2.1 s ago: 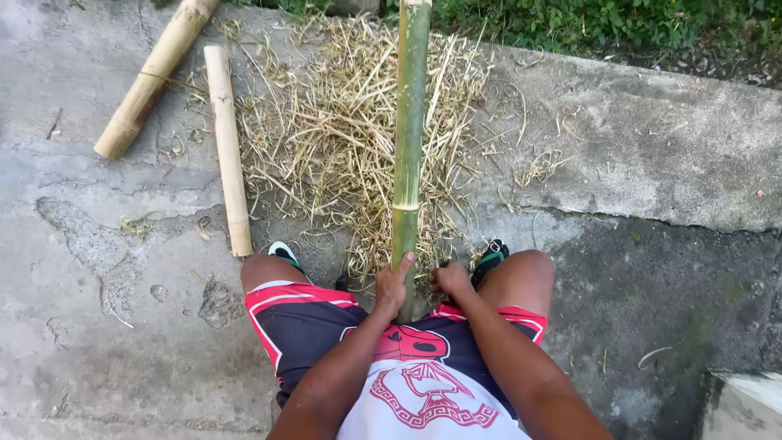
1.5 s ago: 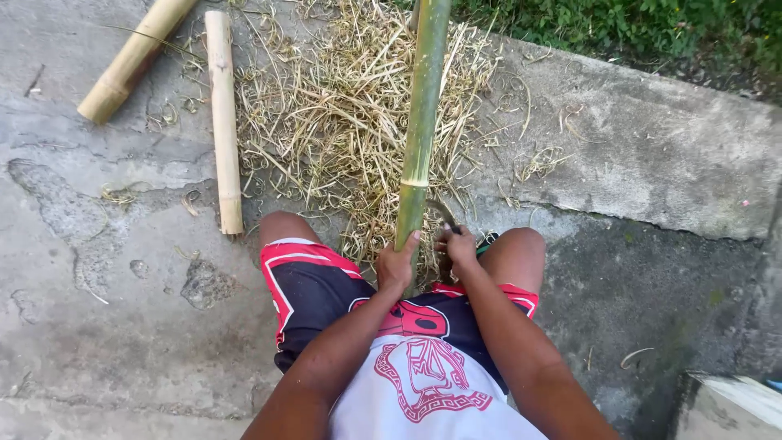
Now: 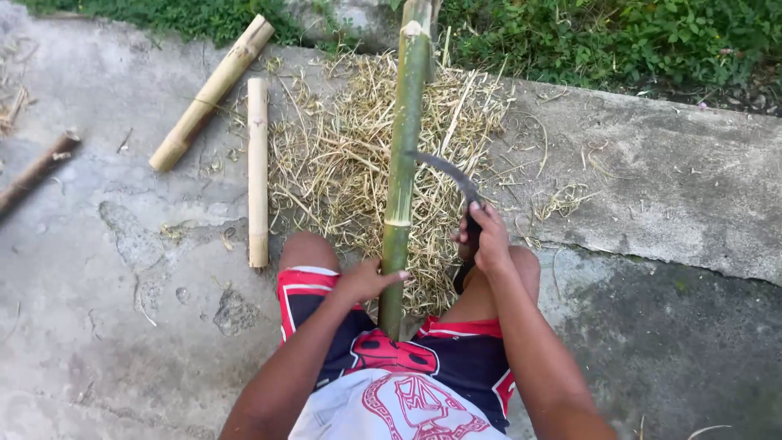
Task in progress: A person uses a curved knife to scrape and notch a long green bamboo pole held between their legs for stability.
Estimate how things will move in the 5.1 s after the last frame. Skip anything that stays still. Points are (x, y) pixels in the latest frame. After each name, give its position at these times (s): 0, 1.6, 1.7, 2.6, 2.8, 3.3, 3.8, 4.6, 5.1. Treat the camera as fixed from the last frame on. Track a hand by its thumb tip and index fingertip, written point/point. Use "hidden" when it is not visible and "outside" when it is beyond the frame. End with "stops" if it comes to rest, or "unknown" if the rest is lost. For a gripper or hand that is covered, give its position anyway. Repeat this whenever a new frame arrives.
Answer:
long green bamboo pole: (402, 171) (424, 148) stops
curved knife with black handle: (466, 183) hidden (462, 38) (428, 202) (429, 212) (459, 57) (464, 45) (425, 217) (454, 78)
right hand: (474, 204)/(469, 211) (466, 26)/(477, 46) (467, 33)/(473, 49) (435, 202)/(449, 216) (433, 212)/(442, 225) (467, 63)/(474, 80) (464, 42)/(475, 63) (435, 207)/(446, 217) (465, 82)/(469, 93)

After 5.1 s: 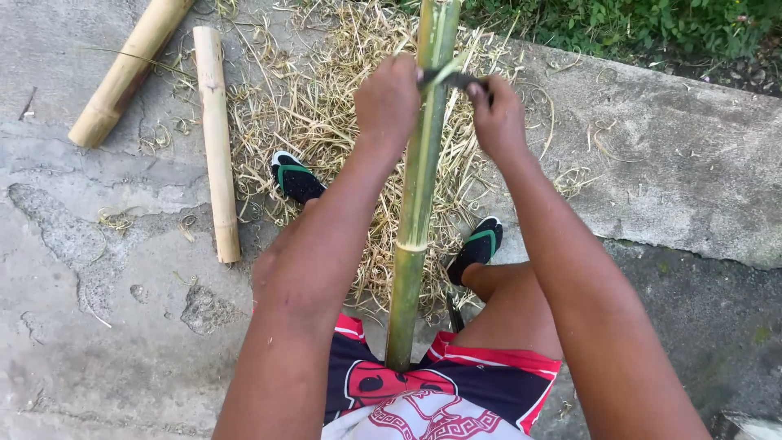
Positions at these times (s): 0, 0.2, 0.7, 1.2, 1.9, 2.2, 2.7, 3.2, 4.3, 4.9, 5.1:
curved knife with black handle: (458, 79) (470, 18) (465, 48) (454, 103) (443, 192) (423, 287) (449, 93) (453, 1) (424, 242) (457, 12) outside
left hand: (417, 66)/(410, 80) outside/(413, 14) (419, 26)/(409, 39) (414, 90)/(402, 105) (400, 191)/(391, 198) (380, 290)/(377, 296) (399, 84)/(400, 88) outside/(389, 10) (379, 236)/(377, 241) (410, 9)/(402, 14) outside/(401, 1)
right hand: (472, 88)/(475, 99) (480, 31)/(484, 45) (475, 57)/(477, 72) (463, 111)/(471, 126) (450, 199)/(458, 206) (433, 290)/(442, 290) (464, 100)/(471, 117) outside/(477, 13) (434, 242)/(445, 246) (470, 20)/(481, 39) (472, 4)/(484, 22)

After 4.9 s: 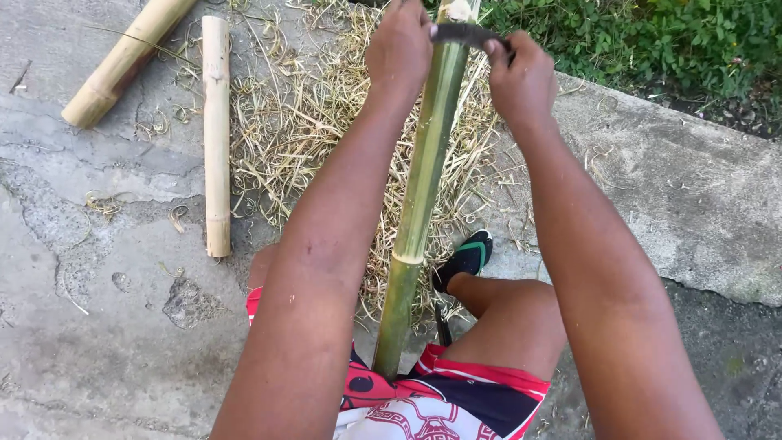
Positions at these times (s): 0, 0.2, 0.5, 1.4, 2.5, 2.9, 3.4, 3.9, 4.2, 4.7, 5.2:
long green bamboo pole: (425, 174) (425, 174) (425, 174) (425, 174) (425, 174) (434, 188) (443, 184) stops
curved knife with black handle: (478, 35) (481, 21) (471, 52) (435, 262) (518, 225) (558, 133) (482, 106) (487, 15) (485, 47) (460, 228) (479, 205)
left hand: (431, 28)/(422, 32) (432, 11)/(421, 18) (424, 38)/(414, 44) (385, 254)/(381, 256) (421, 233)/(398, 214) (446, 255)/(421, 227) (448, 179)/(427, 150) outside/(439, 0) (443, 34)/(435, 44) (418, 220)/(409, 230) (427, 182)/(419, 174)
right hand: (490, 45)/(499, 64) (494, 30)/(503, 48) (482, 59)/(494, 76) (441, 266)/(454, 271) (520, 259)/(508, 270) (564, 176)/(544, 187) (501, 124)/(503, 144) (503, 24)/(511, 47) (499, 57)/(505, 77) (470, 240)/(476, 248) (487, 245)/(490, 242)

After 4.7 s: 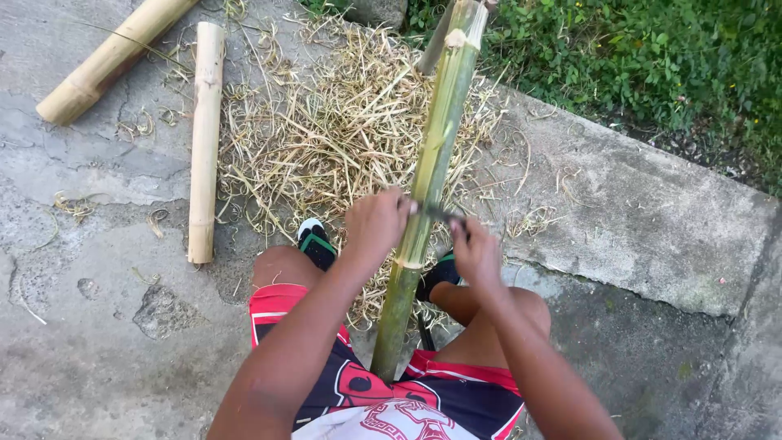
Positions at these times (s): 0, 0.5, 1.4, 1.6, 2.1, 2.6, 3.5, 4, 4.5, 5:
long green bamboo pole: (430, 181) (430, 181) (436, 165) stops
curved knife with black handle: (444, 215) (466, 188) (462, 117) (465, 111) (470, 99) (465, 104) (467, 97) (463, 90) (471, 108) (467, 92)
left hand: (409, 204)/(400, 214) (428, 159)/(420, 152) (440, 62)/(450, 76) (443, 58)/(451, 75) (444, 52)/(458, 62) (443, 51)/(457, 61) (439, 52)/(454, 61) (441, 52)/(452, 60) (437, 54)/(450, 65) (437, 49)/(445, 71)
right hand: (453, 225)/(457, 235) (473, 222)/(473, 222) (505, 133)/(516, 134) (507, 127)/(517, 132) (516, 117)/(523, 120) (511, 121)/(520, 119) (514, 107)/(529, 113) (513, 100)/(521, 105) (513, 114)/(528, 127) (528, 101)/(532, 104)

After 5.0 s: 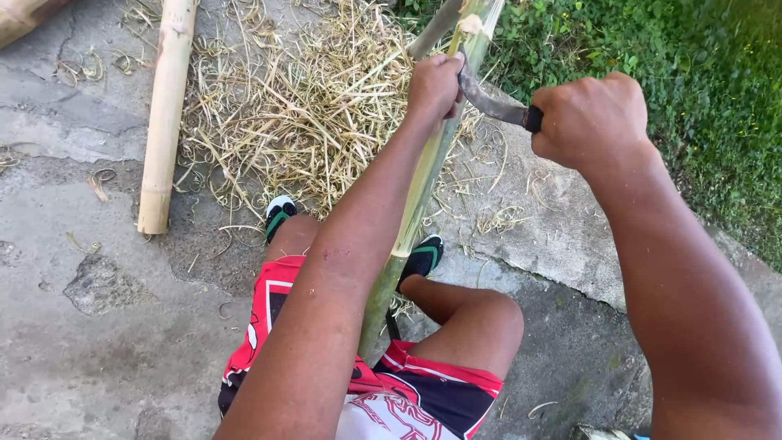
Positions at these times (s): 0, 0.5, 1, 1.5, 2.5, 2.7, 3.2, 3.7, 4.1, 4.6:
curved knife with black handle: (492, 108) (477, 99) (518, 145) (490, 122) (480, 118) (479, 127) (470, 84) (474, 32) (469, 53) (460, 69)
left hand: (460, 54)/(464, 78) (450, 47)/(459, 61) (466, 24)/(454, 32) (465, 64)/(462, 91) (459, 48)/(453, 78) (456, 55)/(451, 85) (446, 29)/(429, 44) outside/(448, 22) (435, 13)/(446, 35) (430, 35)/(443, 53)
right hand: (555, 128)/(558, 132) (521, 130)/(530, 135) (537, 184)/(549, 190) (536, 140)/(546, 150) (515, 133)/(526, 138) (499, 149)/(517, 143) (490, 99)/(507, 96) (524, 40)/(525, 44) (519, 48)/(521, 51) (507, 60)/(520, 64)

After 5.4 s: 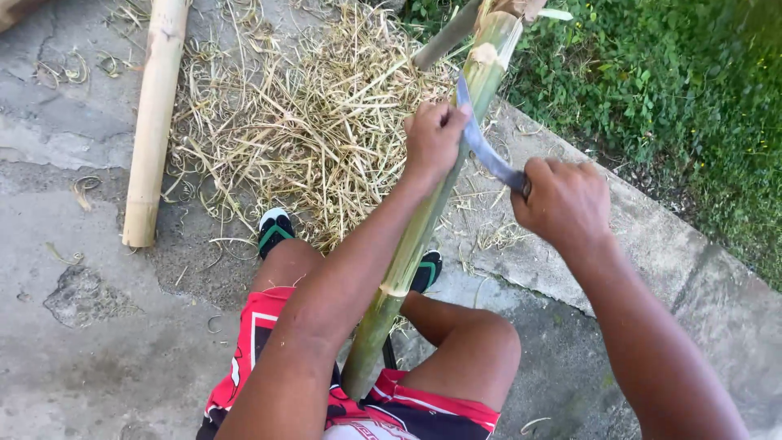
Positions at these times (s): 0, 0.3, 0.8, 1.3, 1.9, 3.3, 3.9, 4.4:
curved knife with black handle: (487, 158) (494, 156) (491, 66) (495, 79) (477, 122) (505, 79) (460, 167) (416, 287)
left hand: (464, 110)/(457, 133) (448, 114)/(443, 125) (451, 45)/(445, 55) (462, 57)/(450, 63) (437, 101)/(429, 112) (470, 50)/(461, 55) (419, 139)/(413, 148) (379, 262)/(371, 264)
right hand: (521, 187)/(536, 188) (501, 193)/(519, 189) (506, 78)/(502, 104) (508, 94)/(500, 119) (487, 139)/(484, 164) (516, 93)/(508, 118) (470, 186)/(470, 205) (429, 300)/(429, 317)

